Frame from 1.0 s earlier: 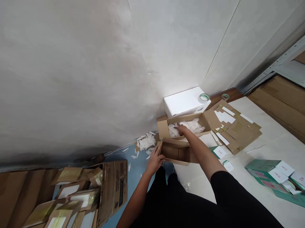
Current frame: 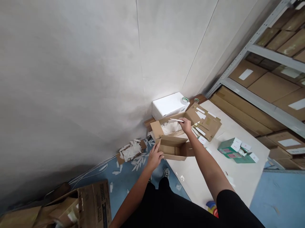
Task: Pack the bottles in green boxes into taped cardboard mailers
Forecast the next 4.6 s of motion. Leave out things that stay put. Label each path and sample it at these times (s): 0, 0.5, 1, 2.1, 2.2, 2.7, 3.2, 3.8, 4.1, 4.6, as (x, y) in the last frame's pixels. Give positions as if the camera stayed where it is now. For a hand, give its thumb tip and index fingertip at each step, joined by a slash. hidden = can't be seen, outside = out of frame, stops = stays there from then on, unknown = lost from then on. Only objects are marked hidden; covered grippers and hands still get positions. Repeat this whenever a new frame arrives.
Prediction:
small brown cardboard mailer box: (173, 148) (178, 149) (209, 161) (212, 170) stops
green and white bottle box: (202, 141) (202, 141) (202, 141) (202, 141) (202, 141) (194, 136) (199, 135) (215, 167) (214, 167) (215, 172)
white packing paper strips: (176, 120) (185, 142) (196, 157) (202, 168) (202, 169) (202, 169) (202, 169) hidden hidden hidden
left hand: (162, 157)/(163, 156) (169, 156)/(170, 156) (195, 165)/(195, 164) (195, 151)/(199, 149) (195, 146)/(198, 143) (193, 136)/(191, 130) (197, 133)/(195, 127) (208, 158)/(208, 153) (204, 162)/(208, 158) (195, 168)/(197, 166)
right hand: (180, 121)/(178, 121) (192, 143)/(189, 140) (215, 168)/(214, 163) (210, 146)/(207, 144) (209, 144)/(207, 142) (197, 139)/(192, 138) (202, 142)/(203, 141) (226, 177)/(231, 178) (234, 179)/(237, 180) (239, 183)/(240, 178)

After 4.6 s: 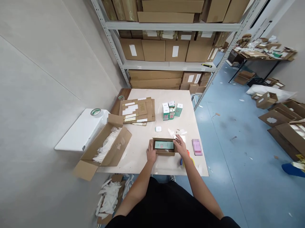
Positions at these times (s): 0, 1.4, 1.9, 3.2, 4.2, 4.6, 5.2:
small brown cardboard mailer box: (164, 147) (127, 160) (122, 163) (133, 159) (153, 142) (156, 145) (159, 147)
green and white bottle box: (164, 146) (126, 161) (120, 164) (131, 160) (152, 143) (156, 144) (160, 145)
small white packing paper strip: hidden hidden (100, 158) (107, 136) (153, 142) (155, 144) (159, 145)
left hand: (156, 155)/(157, 152) (129, 174)/(129, 174) (119, 178)/(120, 177) (130, 175)/(131, 174) (148, 150)/(149, 150) (151, 151)/(151, 143) (148, 156)/(150, 144)
right hand: (174, 140)/(176, 134) (120, 151)/(117, 145) (103, 159)/(99, 156) (107, 138)/(107, 138) (160, 137)/(157, 132) (167, 147)/(165, 140) (170, 153)/(173, 144)

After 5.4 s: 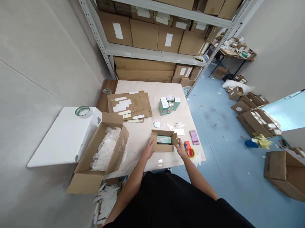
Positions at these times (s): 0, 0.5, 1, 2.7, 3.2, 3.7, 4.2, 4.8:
orange and blue tape dispenser: (189, 149) (189, 149) (189, 149) (185, 148) (184, 148) (182, 139) (172, 138) (173, 140)
left hand: (154, 151)/(154, 140) (155, 150)/(154, 141) (155, 143)/(153, 141) (166, 144)/(162, 139) (162, 148)/(162, 139) (163, 147)/(164, 139) (161, 150)/(164, 139) (168, 135)/(169, 134)
right hand: (176, 145)/(179, 137) (168, 152)/(169, 140) (171, 144)/(171, 140) (186, 149)/(186, 149) (183, 150)/(184, 148) (184, 140)/(184, 140) (172, 142)/(171, 137) (172, 147)/(171, 141)

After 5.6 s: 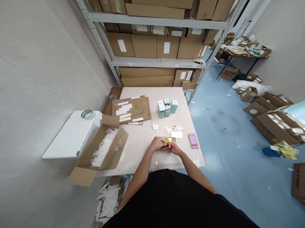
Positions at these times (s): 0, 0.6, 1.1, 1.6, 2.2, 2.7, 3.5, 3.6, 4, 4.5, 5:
orange and blue tape dispenser: (167, 145) (168, 144) (169, 142) (168, 140) (164, 141) (163, 141) (165, 143) (166, 142) (177, 142) (180, 142) (188, 144)
left hand: (165, 145)/(166, 144) (162, 137)/(162, 139) (160, 136)/(159, 137) (151, 136)/(151, 138) (149, 141)/(150, 143) (155, 141)/(154, 143) (156, 140)/(157, 141) stops
right hand: (166, 152)/(166, 147) (168, 146)/(170, 145) (169, 144)/(171, 143) (168, 143)/(171, 142) (163, 144)/(169, 143) (162, 144)/(168, 143) (163, 143)/(168, 140) (165, 143)/(170, 141) (176, 143)/(181, 141) (181, 143)/(186, 142) (188, 144)/(192, 143)

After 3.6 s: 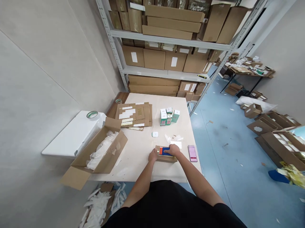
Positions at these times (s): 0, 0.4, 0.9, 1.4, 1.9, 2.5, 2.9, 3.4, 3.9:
small brown cardboard mailer box: (165, 154) (166, 154) (167, 154) (166, 154) (158, 152) (149, 152) (157, 152) (166, 151) (165, 150)
orange and blue tape dispenser: (165, 151) (176, 153) (179, 153) (187, 156) (168, 150) (147, 146) (166, 147) (180, 149) (183, 152)
left hand: (156, 148)/(157, 150) (156, 148)/(157, 150) (157, 149)/(157, 150) (156, 148)/(157, 149) (146, 147)/(146, 147) (144, 142)/(145, 142) unknown
right hand: (164, 152)/(169, 150) (175, 154)/(180, 152) (180, 154)/(184, 154) (186, 156)/(191, 156) (168, 148)/(173, 151) (147, 145)/(153, 144) (164, 147)/(170, 145) (178, 149)/(183, 150) (182, 152)/(187, 154)

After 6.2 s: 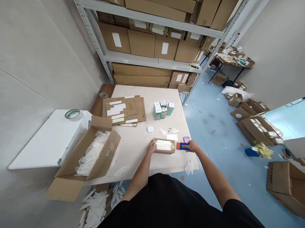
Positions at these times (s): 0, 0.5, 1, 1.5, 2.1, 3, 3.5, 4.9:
small brown cardboard mailer box: hidden (158, 145) (147, 145) (150, 145) (152, 146) (158, 144) stops
orange and blue tape dispenser: (183, 146) (175, 147) (148, 141) (146, 141) (158, 143) (179, 144) (169, 150) (177, 152)
right hand: (182, 146)/(188, 147) (175, 145)/(180, 148) (149, 140)/(156, 142) (146, 141)/(153, 140) (157, 141)/(163, 140) (178, 143)/(183, 144) (170, 149)/(172, 150) (164, 141)/(165, 141)

